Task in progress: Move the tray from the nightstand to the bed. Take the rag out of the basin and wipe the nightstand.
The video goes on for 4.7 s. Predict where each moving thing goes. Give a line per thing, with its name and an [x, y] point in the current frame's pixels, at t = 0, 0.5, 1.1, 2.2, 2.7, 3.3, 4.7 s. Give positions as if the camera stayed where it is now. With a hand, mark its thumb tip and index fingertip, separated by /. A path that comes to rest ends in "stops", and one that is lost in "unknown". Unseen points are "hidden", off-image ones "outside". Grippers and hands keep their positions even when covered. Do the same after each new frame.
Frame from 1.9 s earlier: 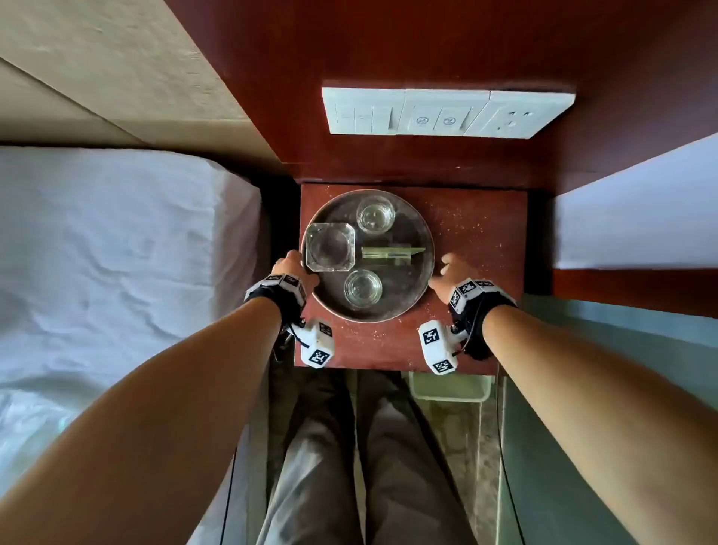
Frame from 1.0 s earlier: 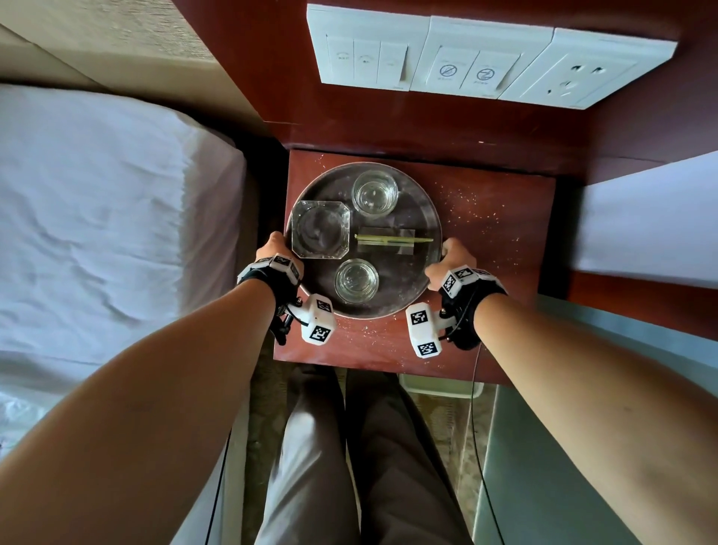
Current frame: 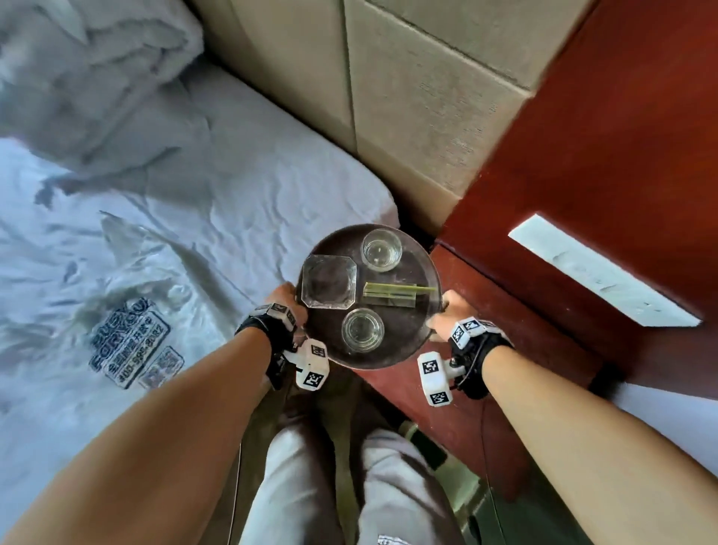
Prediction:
round metal tray with glassware: [369, 296] [229, 305] [125, 348] [124, 349] [126, 350] [126, 350] hidden
left hand: [301, 317]/[301, 301] [174, 370]/[172, 347] [82, 413]/[78, 404] [84, 401]/[81, 397] [74, 382]/[79, 365] [243, 399]/[250, 370] [418, 486]/[424, 470]
right hand: [431, 317]/[438, 313] [288, 302]/[291, 293] [174, 332]/[168, 321] [156, 321]/[166, 317] [151, 323]/[145, 313] [317, 397]/[316, 372] [441, 520]/[442, 503]

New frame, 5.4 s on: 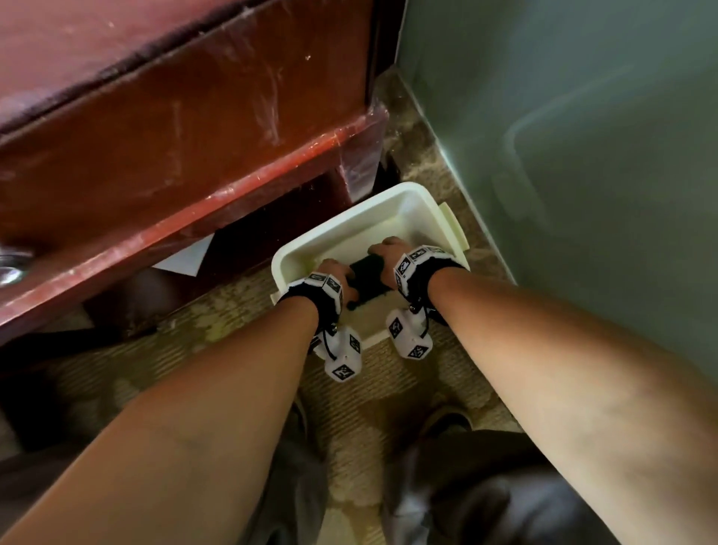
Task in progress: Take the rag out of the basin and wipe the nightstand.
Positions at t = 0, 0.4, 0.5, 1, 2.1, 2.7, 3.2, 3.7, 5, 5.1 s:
green rag: [368, 278] [365, 287] [363, 287] [357, 319] hidden hidden hidden hidden outside outside
left hand: [356, 292]/[349, 289] [339, 284]/[335, 279] [336, 285]/[334, 275] [304, 309]/[302, 285] unknown
right hand: [385, 276]/[370, 253] [379, 286]/[377, 278] [379, 292]/[378, 280] [397, 306]/[409, 264] unknown

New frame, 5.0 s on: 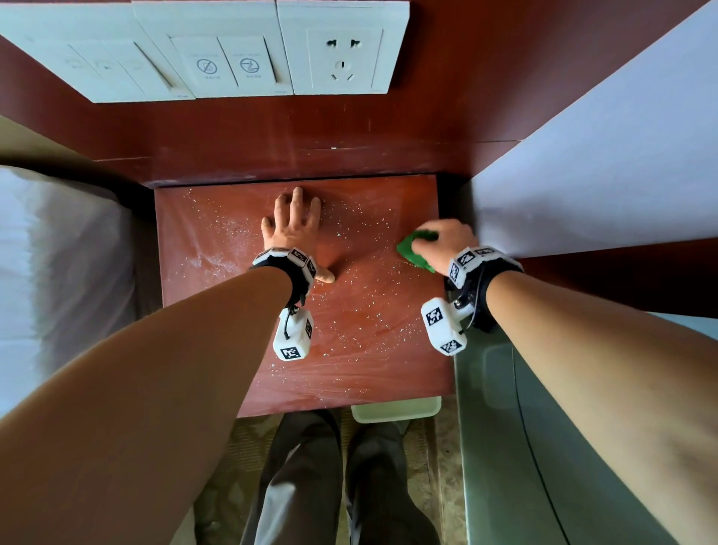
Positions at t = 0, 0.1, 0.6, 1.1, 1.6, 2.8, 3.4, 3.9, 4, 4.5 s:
green rag: [417, 248] [432, 215] [428, 174] [393, 198] [401, 233] [431, 187] [364, 210] [385, 217] [403, 187] [348, 243]
right hand: [416, 241]/[412, 236] [433, 206]/[434, 208] [431, 178]/[440, 182] [402, 210]/[389, 188] [407, 228]/[395, 220] [431, 186]/[433, 184] [373, 215]/[357, 202] [391, 211]/[382, 203] [407, 187]/[406, 176] [353, 241]/[335, 236]

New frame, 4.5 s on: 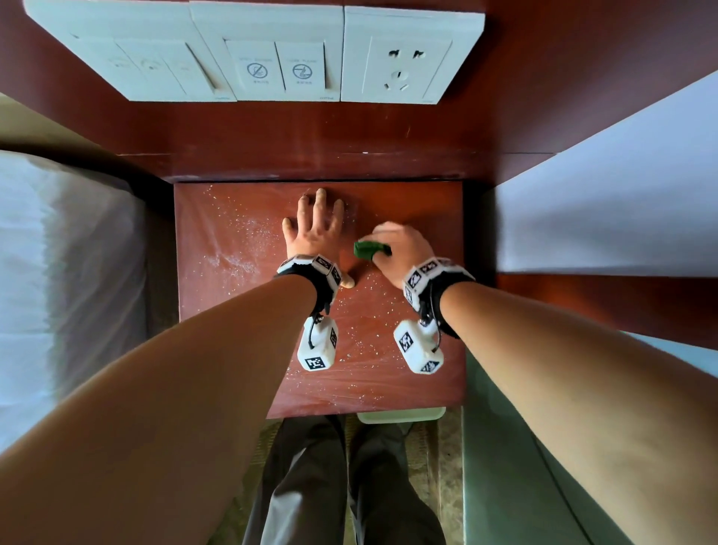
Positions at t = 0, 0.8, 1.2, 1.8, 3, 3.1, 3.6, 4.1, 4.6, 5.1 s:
green rag: [371, 249] [415, 189] [365, 191] [353, 281] [332, 277] [335, 289] [332, 189] [315, 264] [326, 212] [319, 188]
left hand: [351, 288]/[334, 200] [295, 280]/[266, 193] [290, 285]/[264, 196] [291, 286]/[265, 195] [290, 286]/[265, 195] [289, 285]/[264, 194] [290, 285]/[263, 196] [291, 285]/[264, 195] [251, 294]/[219, 207] [243, 302]/[218, 209]
right hand: [377, 248]/[358, 241] [420, 192]/[427, 180] [372, 198]/[370, 179] [358, 273]/[343, 271] [338, 274]/[320, 270] [341, 284]/[322, 283] [338, 193]/[339, 177] [322, 261]/[299, 255] [328, 213]/[326, 203] [319, 193]/[325, 183]

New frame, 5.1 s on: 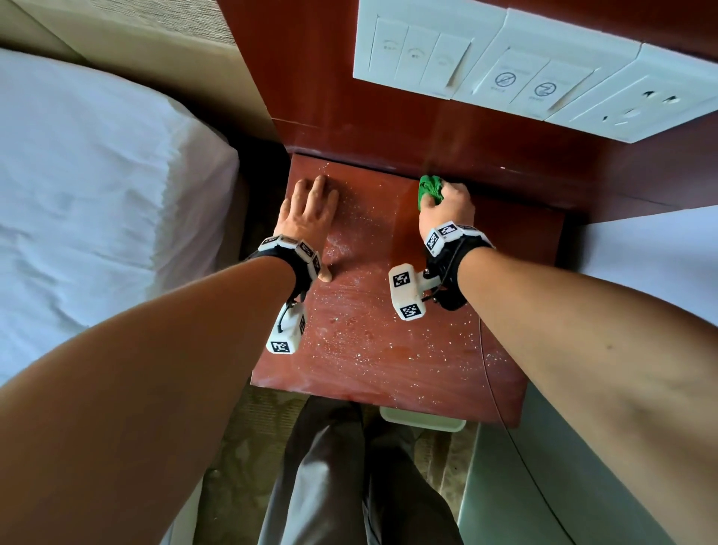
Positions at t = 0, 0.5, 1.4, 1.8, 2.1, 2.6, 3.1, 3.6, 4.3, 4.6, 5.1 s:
green rag: [431, 189] [391, 223] [407, 185] [373, 219] [364, 280] [416, 191] [377, 193] [344, 257] [357, 222] [369, 221] [393, 202]
left hand: [330, 281]/[329, 188] [330, 283]/[330, 188] [329, 283]/[328, 190] [330, 282]/[329, 188] [329, 282]/[329, 189] [328, 279]/[330, 186] [326, 246]/[332, 189] [331, 274]/[331, 189] [334, 256]/[343, 200] [346, 222]/[357, 203] [374, 197]/[400, 183]
right hand: [432, 194]/[436, 185] [403, 229]/[381, 214] [411, 191]/[415, 181] [386, 224]/[363, 208] [375, 276]/[351, 269] [422, 197]/[427, 188] [384, 205]/[378, 182] [352, 258]/[336, 246] [345, 235]/[357, 212] [369, 236]/[373, 213] [388, 249]/[410, 204]

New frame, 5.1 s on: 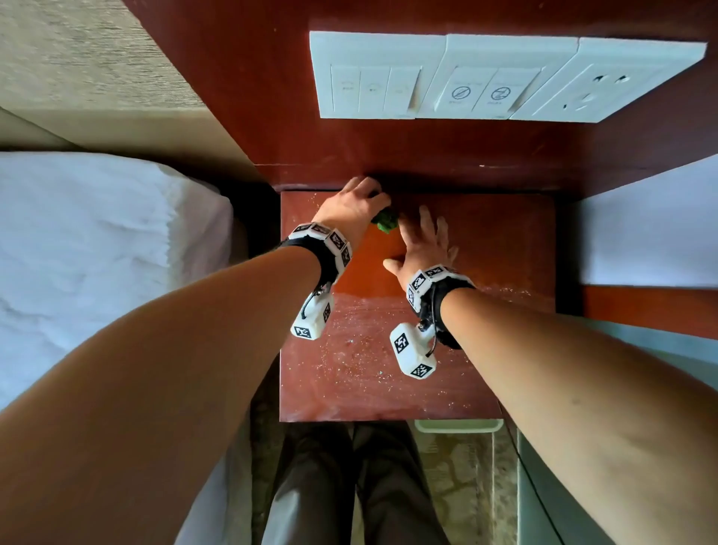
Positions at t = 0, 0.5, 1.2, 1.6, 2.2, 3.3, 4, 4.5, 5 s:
green rag: [384, 218] [381, 225] [354, 215] [340, 251] [351, 229] [315, 262] [306, 203] [300, 265] [302, 312]
left hand: [365, 217]/[386, 199] [364, 224]/[374, 214] [325, 223]/[357, 210] [320, 254]/[342, 243] [331, 238]/[357, 227] [295, 271]/[320, 261] [284, 214]/[302, 190] [287, 275]/[300, 256] [282, 310]/[308, 293]

